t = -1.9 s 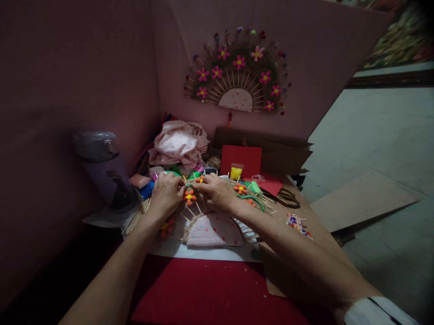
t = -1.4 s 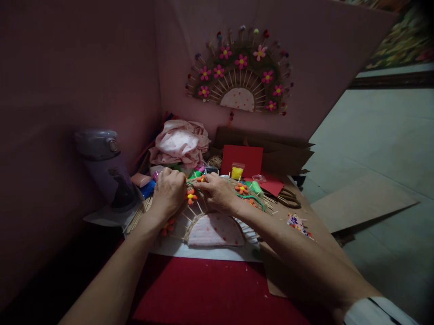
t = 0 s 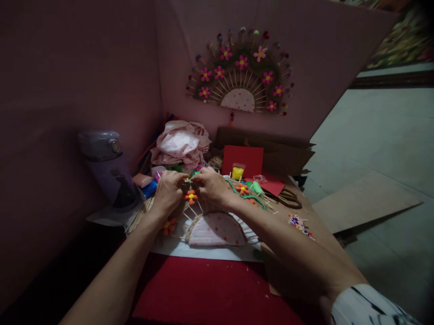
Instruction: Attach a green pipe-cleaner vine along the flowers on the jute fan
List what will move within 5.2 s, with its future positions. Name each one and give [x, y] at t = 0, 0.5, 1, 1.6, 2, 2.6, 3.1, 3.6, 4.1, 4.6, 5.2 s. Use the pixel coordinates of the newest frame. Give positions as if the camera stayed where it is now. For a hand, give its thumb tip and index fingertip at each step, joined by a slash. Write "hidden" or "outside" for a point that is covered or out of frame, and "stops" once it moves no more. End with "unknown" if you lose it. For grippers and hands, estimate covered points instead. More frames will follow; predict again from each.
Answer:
left hand: [182, 183]/[189, 178] [184, 182]/[187, 177] [179, 182]/[185, 178] [175, 180]/[180, 182] [184, 183]/[183, 185] [177, 178]/[180, 177] [177, 182]/[180, 179] [181, 183]/[181, 176] [179, 182]/[179, 175] [173, 176]/[174, 172] [180, 179]/[177, 181]

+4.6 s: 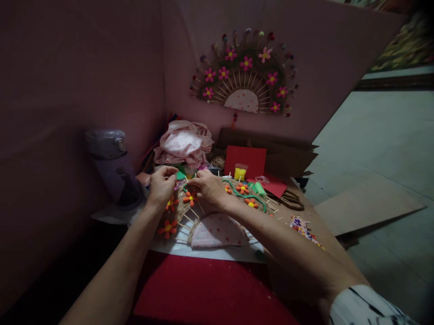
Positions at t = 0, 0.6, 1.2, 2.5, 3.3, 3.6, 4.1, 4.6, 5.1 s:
left hand: [176, 175]/[178, 171] [184, 179]/[180, 180] [183, 178]/[183, 182] [177, 174]/[178, 179] stops
right hand: [192, 189]/[188, 186] [193, 186]/[189, 180] [196, 190]/[193, 189] [182, 188]/[185, 192] [187, 185]/[188, 191] [185, 192]/[183, 195] [184, 205]/[179, 204] [199, 192]/[186, 183] [200, 189]/[188, 177]

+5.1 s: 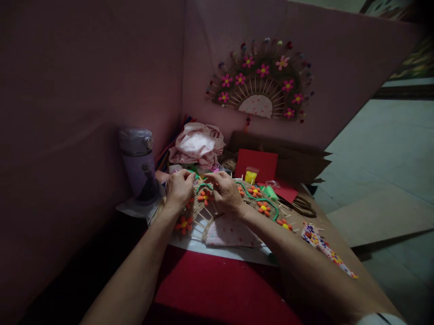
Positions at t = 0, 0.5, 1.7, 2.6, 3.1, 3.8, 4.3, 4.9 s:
left hand: [194, 173]/[194, 178] [194, 173]/[194, 178] [187, 158]/[191, 171] [200, 185]/[203, 178] [192, 172]/[191, 174] [180, 161]/[182, 163] [178, 154]/[184, 161] [249, 228]/[269, 233]
right hand: [216, 188]/[204, 176] [207, 193]/[198, 177] [207, 185]/[200, 177] [195, 174]/[196, 175] [213, 179]/[210, 180] [197, 201]/[192, 197] [185, 231]/[174, 221] [264, 247]/[255, 236]

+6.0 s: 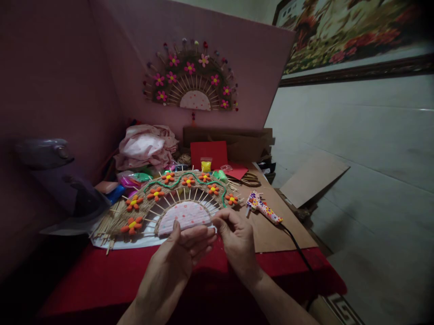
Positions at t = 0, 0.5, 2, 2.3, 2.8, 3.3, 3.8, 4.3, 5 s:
green pipe-cleaner vine: [189, 175] [189, 175] [189, 175] [189, 175] [189, 175] [189, 175] [180, 180] stops
left hand: [180, 221]/[207, 230] [214, 236]/[219, 221] [199, 234]/[195, 241] [171, 180]/[171, 180] [176, 164]/[173, 163] [175, 164]/[172, 166] [174, 168]/[175, 169] [174, 170]/[176, 172] [174, 169]/[176, 172]
right hand: [214, 217]/[213, 224] [222, 209]/[212, 221] [208, 234]/[211, 245] [177, 240]/[189, 250] [128, 302]/[156, 280] [189, 165]/[185, 168] [185, 175]/[180, 172] stops

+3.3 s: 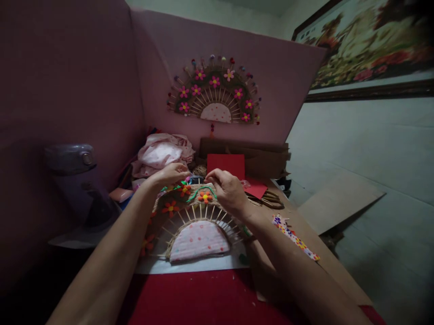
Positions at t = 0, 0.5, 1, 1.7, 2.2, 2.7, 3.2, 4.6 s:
green pipe-cleaner vine: [205, 188] [197, 193] stops
left hand: [194, 175]/[190, 177] [192, 179]/[193, 181] [192, 182]/[194, 184] [192, 181]/[193, 185] [192, 181]/[193, 185] [192, 181]/[192, 184] [192, 180]/[192, 184] [182, 175]/[182, 179]
right hand: [211, 179]/[207, 182] [204, 190]/[199, 185] [203, 193]/[197, 187] [202, 192]/[197, 185] [204, 189]/[200, 183] [201, 197]/[195, 187] [199, 200]/[191, 190] [196, 199]/[187, 190]

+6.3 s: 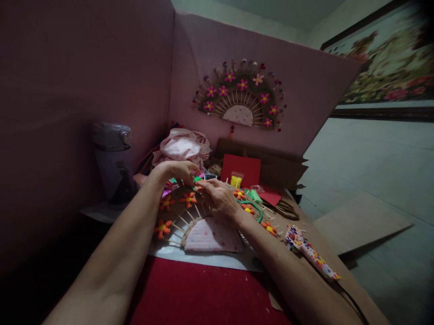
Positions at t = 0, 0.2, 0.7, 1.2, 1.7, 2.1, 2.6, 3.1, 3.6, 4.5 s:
green pipe-cleaner vine: [213, 188] [213, 188] [212, 188] [206, 192] [207, 192] [207, 192] [207, 192] [207, 192] [205, 192] [224, 186]
right hand: [202, 193]/[196, 184] [199, 194]/[194, 183] [200, 193]/[194, 183] [205, 189]/[198, 180] [206, 191]/[199, 182] [205, 194]/[198, 183] [205, 192]/[198, 181] [204, 192]/[197, 182] [203, 191]/[197, 180] [192, 190]/[187, 179]

